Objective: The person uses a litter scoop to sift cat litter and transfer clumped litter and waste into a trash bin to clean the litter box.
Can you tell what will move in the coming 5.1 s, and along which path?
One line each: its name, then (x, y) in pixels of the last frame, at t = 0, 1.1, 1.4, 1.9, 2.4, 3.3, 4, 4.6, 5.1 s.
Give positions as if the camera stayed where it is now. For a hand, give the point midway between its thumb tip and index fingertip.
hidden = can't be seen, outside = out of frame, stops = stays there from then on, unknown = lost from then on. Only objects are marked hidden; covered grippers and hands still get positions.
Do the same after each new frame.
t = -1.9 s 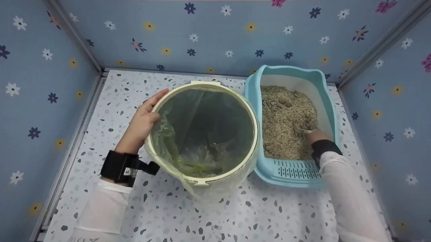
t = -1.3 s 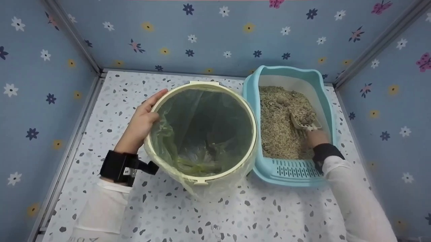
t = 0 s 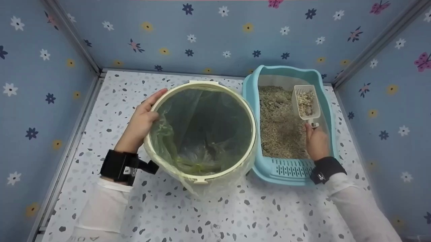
white slotted litter scoop: (306, 103) (306, 104) (306, 105) (299, 110) (304, 108) (292, 87) (244, 102) (230, 118) (243, 110)
right hand: (304, 126) (311, 125) (310, 125) (309, 128) (313, 124) (315, 107) (280, 110) (268, 112) (285, 106)

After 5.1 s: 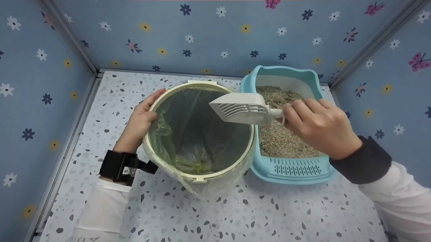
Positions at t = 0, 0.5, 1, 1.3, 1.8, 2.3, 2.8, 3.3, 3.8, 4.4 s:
white slotted litter scoop: (241, 109) (282, 89) (294, 100) (288, 114) (272, 127) (269, 123) (267, 120) (266, 119) (265, 116) (266, 110)
right hand: (283, 105) (312, 104) (311, 115) (301, 124) (285, 132) (276, 128) (270, 121) (265, 116) (263, 119) (260, 118)

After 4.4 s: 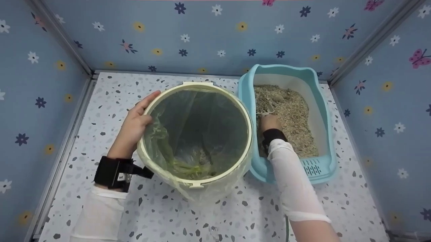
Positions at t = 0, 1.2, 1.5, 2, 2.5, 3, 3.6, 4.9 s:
white slotted litter scoop: (265, 110) (275, 90) (280, 82) (298, 78) (308, 83) (309, 91) (301, 100) (299, 107)
right hand: (258, 118) (272, 107) (279, 102) (296, 101) (312, 106) (319, 113) (310, 121) (312, 128)

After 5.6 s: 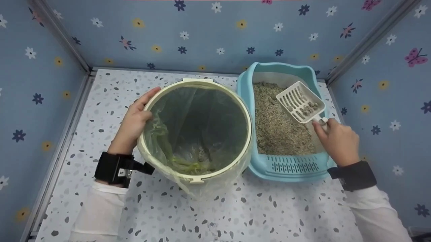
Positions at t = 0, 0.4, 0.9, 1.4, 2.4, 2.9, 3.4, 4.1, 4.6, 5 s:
white slotted litter scoop: (301, 102) (296, 98) (260, 100) (227, 112) (268, 88) (284, 91) (288, 106) (304, 130) (311, 139) (310, 140)
left hand: (151, 100) (151, 100) (151, 100) (151, 99) (151, 99) (151, 99) (151, 98) (195, 153) (207, 172) (205, 166)
right hand: (315, 126) (314, 124) (288, 121) (265, 116) (299, 105) (301, 114) (302, 125) (314, 148) (319, 157) (318, 157)

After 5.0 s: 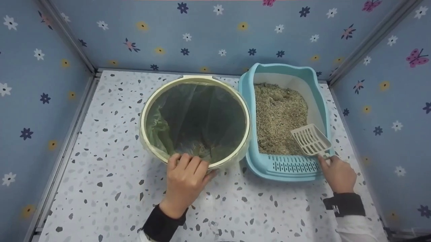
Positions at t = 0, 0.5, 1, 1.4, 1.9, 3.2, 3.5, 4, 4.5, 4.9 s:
white slotted litter scoop: (311, 140) (311, 140) (311, 140) (312, 137) (314, 118) (306, 110) (306, 110) (305, 115) (303, 122) (302, 125)
round trash bin with green liner: (196, 124) (191, 113) (187, 107) stops
left hand: (206, 163) (201, 147) (197, 138) (203, 134) (257, 161) (274, 160) (272, 161) (264, 164) (251, 167) (247, 165)
right hand: (319, 157) (318, 157) (319, 157) (319, 154) (322, 135) (321, 129) (320, 129) (318, 135) (312, 145) (310, 149)

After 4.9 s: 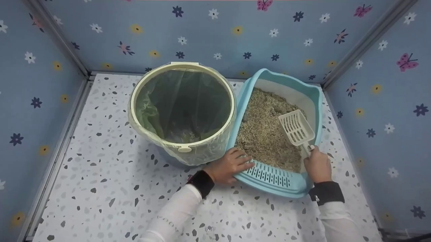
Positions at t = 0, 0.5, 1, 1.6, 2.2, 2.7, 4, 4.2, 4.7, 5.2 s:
white slotted litter scoop: (297, 128) (305, 116) (308, 99) (312, 98) (322, 106) (331, 114) (318, 109) (319, 109) (322, 111) (329, 114)
turquoise litter box: (276, 132) (275, 132) (274, 132) (274, 132) (275, 134) (279, 136) (281, 137) (282, 137) (283, 137) (286, 137)
left hand: (243, 168) (258, 178) (283, 185) (281, 181) (270, 183) (263, 184) (283, 191) (283, 190) (279, 190) (267, 187)
right hand: (305, 152) (312, 138) (315, 122) (317, 122) (322, 132) (324, 143) (329, 131) (329, 132) (330, 134) (330, 142)

